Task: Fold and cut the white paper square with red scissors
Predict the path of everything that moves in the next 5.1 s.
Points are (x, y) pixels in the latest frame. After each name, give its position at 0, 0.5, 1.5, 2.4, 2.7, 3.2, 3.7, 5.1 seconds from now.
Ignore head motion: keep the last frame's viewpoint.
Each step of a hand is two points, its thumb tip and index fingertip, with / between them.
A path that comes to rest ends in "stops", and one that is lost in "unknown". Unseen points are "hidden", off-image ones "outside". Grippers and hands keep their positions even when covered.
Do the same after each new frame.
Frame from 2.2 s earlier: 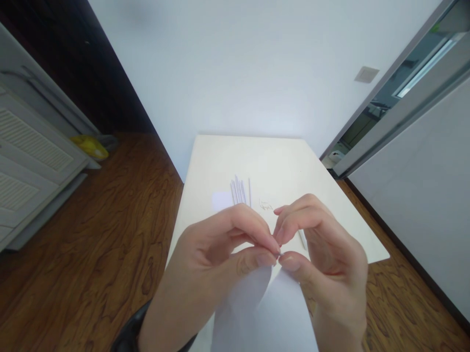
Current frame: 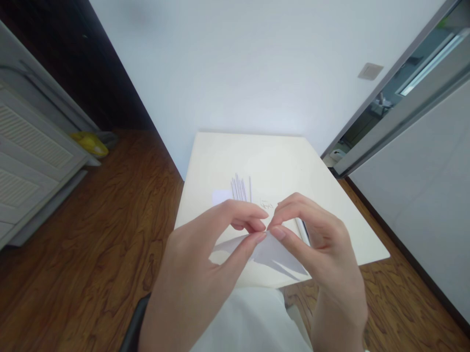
left hand: (256, 231)/(263, 221) (256, 235)/(264, 224) (256, 233)/(265, 227) (254, 234)/(265, 226) (252, 236)/(264, 230) (255, 234)/(264, 226) (254, 233)/(265, 224) (248, 233)/(259, 233)

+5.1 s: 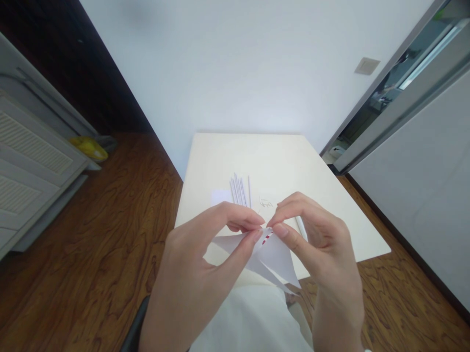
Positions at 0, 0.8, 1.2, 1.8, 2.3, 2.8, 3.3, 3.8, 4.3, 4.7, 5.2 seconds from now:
white paper square with diagonal slits: (266, 256) (265, 252) (266, 252) (267, 249) (263, 247) (265, 248) (265, 250) (265, 253) (262, 239) (263, 236) (301, 260)
left hand: (247, 234)/(258, 233) (251, 232)/(257, 239) (251, 233)/(258, 239) (251, 234)/(259, 241) (254, 233)/(261, 240) (250, 234)/(260, 241) (248, 235)/(258, 241) (251, 232)/(261, 238) (250, 227)/(260, 230) (254, 230)/(264, 235) (290, 241)/(300, 244)
right hand: (274, 223)/(271, 231) (271, 225)/(267, 233) (270, 227)/(269, 232) (268, 225)/(269, 234) (266, 223)/(271, 237) (269, 229)/(269, 235) (269, 229)/(270, 235) (270, 227)/(269, 234) (269, 230)/(269, 233) (287, 225)/(278, 232) (304, 243)/(308, 247)

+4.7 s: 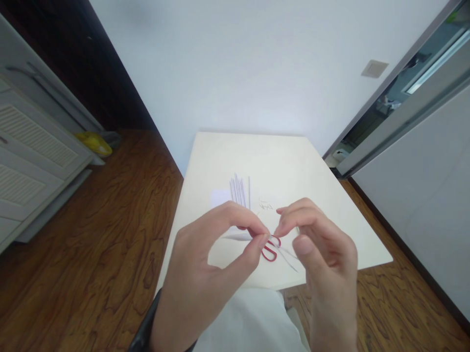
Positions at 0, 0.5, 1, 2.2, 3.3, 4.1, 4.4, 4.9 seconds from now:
white paper square with diagonal slits: (263, 242) (302, 269) (320, 259) (327, 271) (308, 281) (314, 267) (313, 258) (304, 258)
left hand: (254, 234)/(264, 241) (291, 247)/(302, 251) (303, 249)/(314, 249) (314, 252)/(327, 254) (296, 249)/(312, 258) (301, 238)/(314, 245) (299, 235)/(310, 239) (291, 237)/(300, 241)
right hand: (289, 232)/(279, 239) (306, 251)/(310, 255) (316, 243)/(321, 249) (335, 248)/(331, 259) (309, 246)/(306, 250) (315, 237)/(310, 241) (312, 230)/(308, 236) (304, 232)/(300, 237)

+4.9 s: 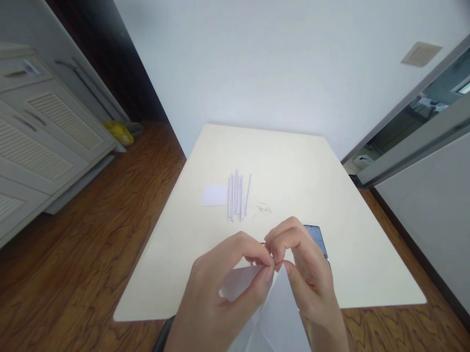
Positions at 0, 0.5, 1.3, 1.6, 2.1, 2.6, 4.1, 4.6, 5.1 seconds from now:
white paper square with diagonal slits: (270, 313) (266, 280) (264, 273) (242, 288) (221, 281) (221, 280) (218, 285) stops
left hand: (261, 265)/(270, 276) (260, 252)/(263, 259) (260, 249)/(261, 255) (240, 269)/(240, 276) (221, 261)/(220, 267) (220, 263)/(220, 270) (220, 271)/(215, 277) (219, 271)/(217, 276) (219, 267)/(220, 267)
right hand: (280, 262)/(273, 269) (270, 248)/(268, 254) (266, 247)/(263, 250) (242, 267)/(242, 271) (225, 258)/(224, 262) (224, 266)/(224, 264) (223, 270)/(223, 271) (225, 271)/(223, 271) (226, 267)/(224, 269)

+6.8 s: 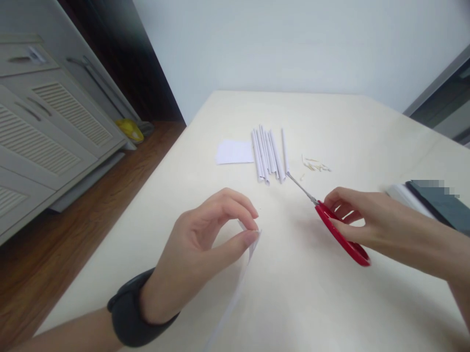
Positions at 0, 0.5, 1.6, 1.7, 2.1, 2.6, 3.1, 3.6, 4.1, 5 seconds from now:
white paper square with diagonal slits: (239, 284) (244, 278) (241, 291) (241, 292) (236, 288) (234, 286) (264, 292) (266, 294) (269, 285) (269, 308)
red-handled scissors: (328, 218) (293, 242) (285, 249) (285, 249) (285, 248) (297, 229) (296, 213) stops
left hand: (255, 228)/(253, 236) (256, 233)/(252, 238) (252, 240)/(254, 237) (253, 239)/(254, 236) (256, 234)/(255, 238) (253, 231)/(250, 238) (268, 241)/(261, 237) (266, 245)/(264, 235) (263, 239)/(261, 226) (263, 238)/(267, 251)
right hand: (321, 223)/(325, 220) (275, 256)/(294, 234) (274, 255)/(287, 236) (275, 256)/(287, 237) (276, 254)/(290, 238) (285, 235)/(303, 223) (304, 218)/(299, 208) (301, 220)/(291, 211) (284, 232)/(279, 236) (288, 245)/(285, 249)

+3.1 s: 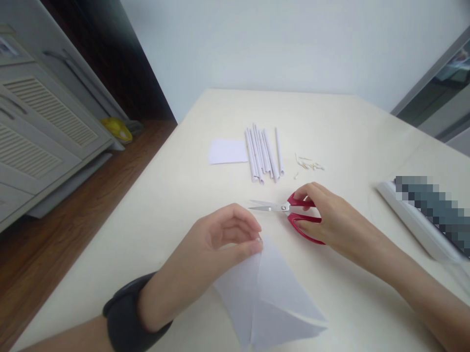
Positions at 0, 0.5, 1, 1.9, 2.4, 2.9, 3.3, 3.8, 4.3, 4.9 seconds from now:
white paper square with diagonal slits: (263, 293) (265, 295) (268, 285) (268, 309) (269, 291) (271, 309) (269, 308) (271, 312) (273, 312) (270, 305)
left hand: (265, 242)/(258, 237) (264, 245)/(261, 235) (260, 240)/(258, 226) (261, 238)/(265, 251) (275, 260)/(265, 260) (274, 258)/(267, 262) (273, 254)/(262, 264) (273, 254)/(265, 263) (276, 254)/(266, 267) (270, 247)/(265, 257)
right hand: (300, 216)/(295, 206) (297, 218)/(287, 210) (281, 232)/(276, 235) (286, 244)/(283, 249) (282, 247)/(283, 239) (276, 261)/(278, 259) (276, 256)/(275, 257) (280, 250)/(271, 257) (288, 252)/(277, 259) (294, 255)/(275, 253)

